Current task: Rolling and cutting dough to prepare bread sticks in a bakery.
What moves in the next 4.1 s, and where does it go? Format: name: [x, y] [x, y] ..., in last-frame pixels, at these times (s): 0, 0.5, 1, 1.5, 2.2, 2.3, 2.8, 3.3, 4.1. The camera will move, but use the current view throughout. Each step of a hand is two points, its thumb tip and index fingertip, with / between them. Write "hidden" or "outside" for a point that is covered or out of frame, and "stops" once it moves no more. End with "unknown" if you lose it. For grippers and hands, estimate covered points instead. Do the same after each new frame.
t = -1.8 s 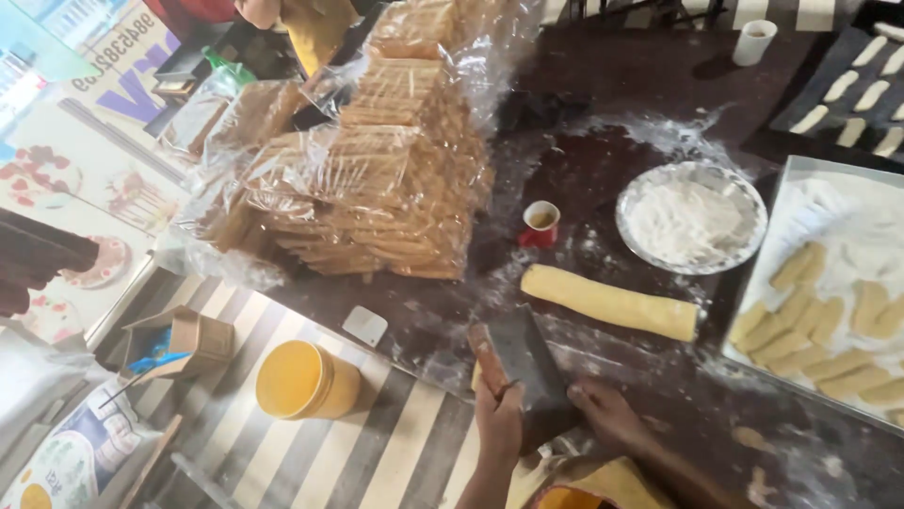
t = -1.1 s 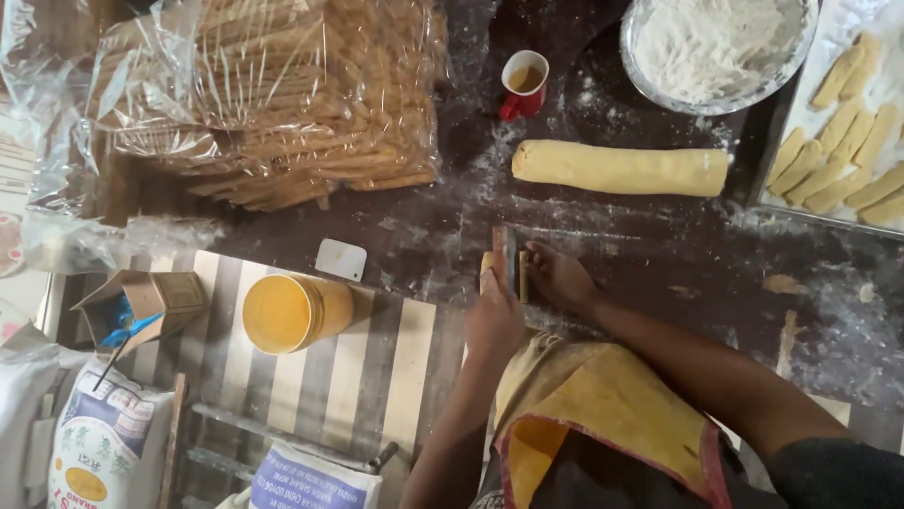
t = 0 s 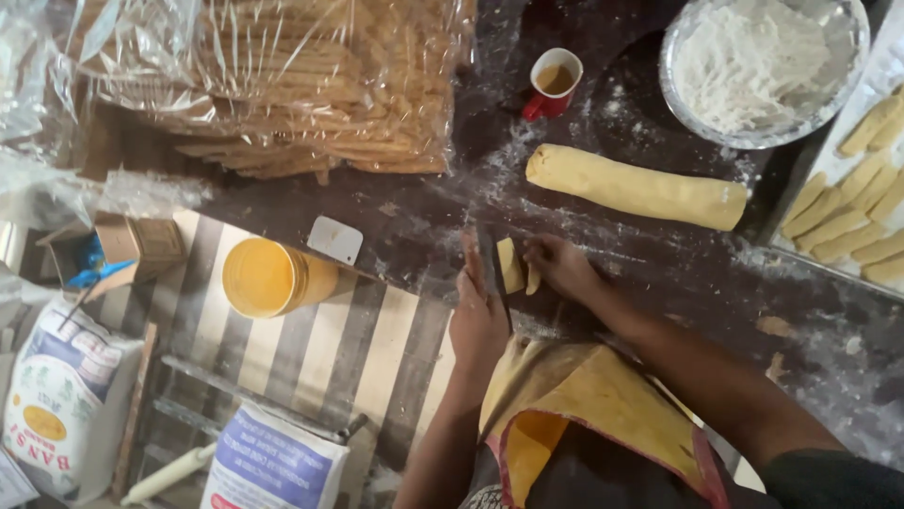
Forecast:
metal dough scraper with wooden handle: [484, 269] [468, 244] [513, 246] [514, 216] [519, 291] [537, 292] [550, 318] [466, 304] [416, 249]
pair of thin dough slices: [533, 277] [542, 293] [545, 282] [606, 268] [716, 241] [815, 208] outside outside hidden
left hand: [493, 294]/[463, 266] [475, 273]/[452, 248] [519, 280]/[494, 252] [523, 249]/[499, 219] [519, 316]/[493, 290] [538, 321]/[509, 291] [556, 342]/[521, 318] [466, 316]/[442, 305] [427, 256]/[417, 261]
right hand: [529, 253]/[527, 246] [536, 269]/[540, 247] [530, 251]/[529, 231] [524, 259]/[528, 234] [700, 233]/[697, 214] [783, 208]/[781, 190] [733, 208]/[726, 180] [665, 265]/[667, 272] [524, 110]/[523, 116]

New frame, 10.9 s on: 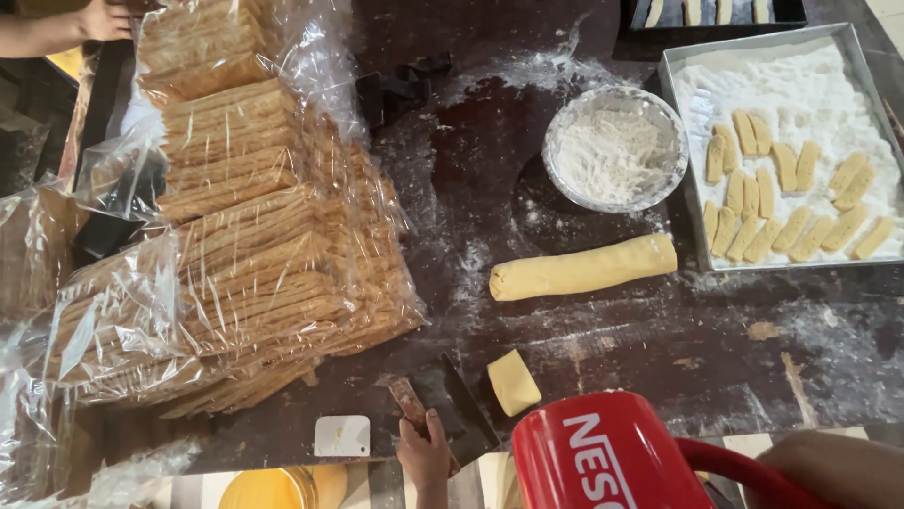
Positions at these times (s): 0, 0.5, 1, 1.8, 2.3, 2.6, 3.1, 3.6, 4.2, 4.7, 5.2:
metal dough scraper with wooden handle: [431, 410] [426, 408] [430, 411] [433, 410] [463, 400] [501, 370] [624, 362] [656, 360] [666, 340] [663, 351] [664, 350]
red Nescafe mug: hidden hidden [530, 247] [496, 194] [507, 189] stops
short block of yellow dough: [513, 382] [513, 382] [513, 382] [513, 382] [513, 382] [538, 365] [732, 360] [802, 342] stops
left hand: [432, 412]/[423, 423] [429, 412]/[421, 427] [431, 416]/[422, 425] [433, 411]/[422, 420] [465, 405]/[434, 375] [516, 384]/[481, 357] [625, 378]/[607, 335] [672, 387]/[640, 367] [684, 360]/[653, 343] [682, 379]/[651, 358] [680, 381]/[649, 361]

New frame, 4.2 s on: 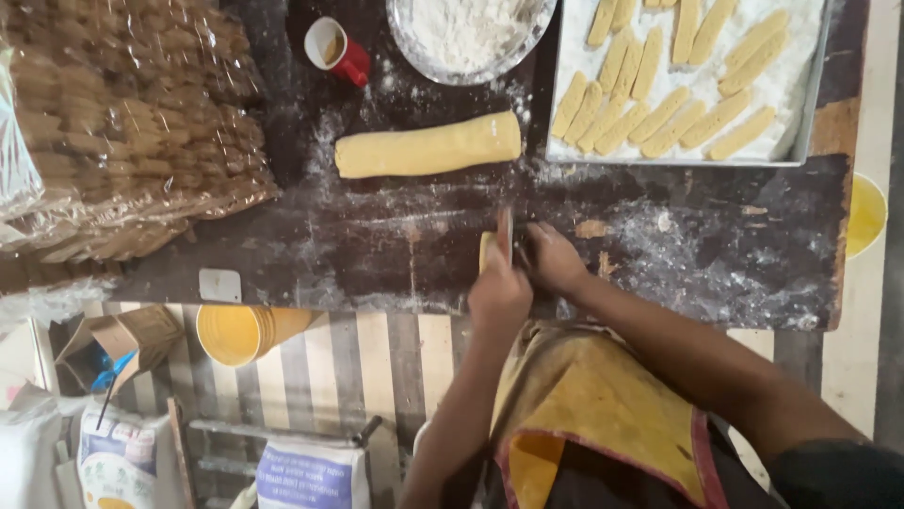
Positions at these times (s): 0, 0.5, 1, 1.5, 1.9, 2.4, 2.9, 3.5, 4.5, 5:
metal dough scraper with wooden handle: [506, 240] [485, 254] [498, 251] [486, 241] [469, 297] [469, 293] [454, 266] [491, 250] [481, 245] [486, 234]
pair of thin dough slices: hidden [529, 267] [527, 278] [523, 264] [576, 229] outside stops
left hand: [515, 263]/[493, 243] [494, 283]/[473, 259] [503, 283]/[482, 261] [496, 267]/[474, 237] [475, 315]/[451, 295] [478, 319]/[449, 299] [461, 287]/[443, 246] [493, 283]/[472, 253] [491, 275]/[466, 246] [498, 266]/[473, 240]
right hand: [519, 248]/[520, 228] [530, 239]/[531, 234] [513, 246]/[515, 227] [521, 249]/[523, 236] [572, 213]/[569, 189] [607, 144]/[589, 117] [516, 270]/[522, 241] [515, 254]/[518, 229] [522, 241]/[524, 233] [501, 235]/[505, 216]

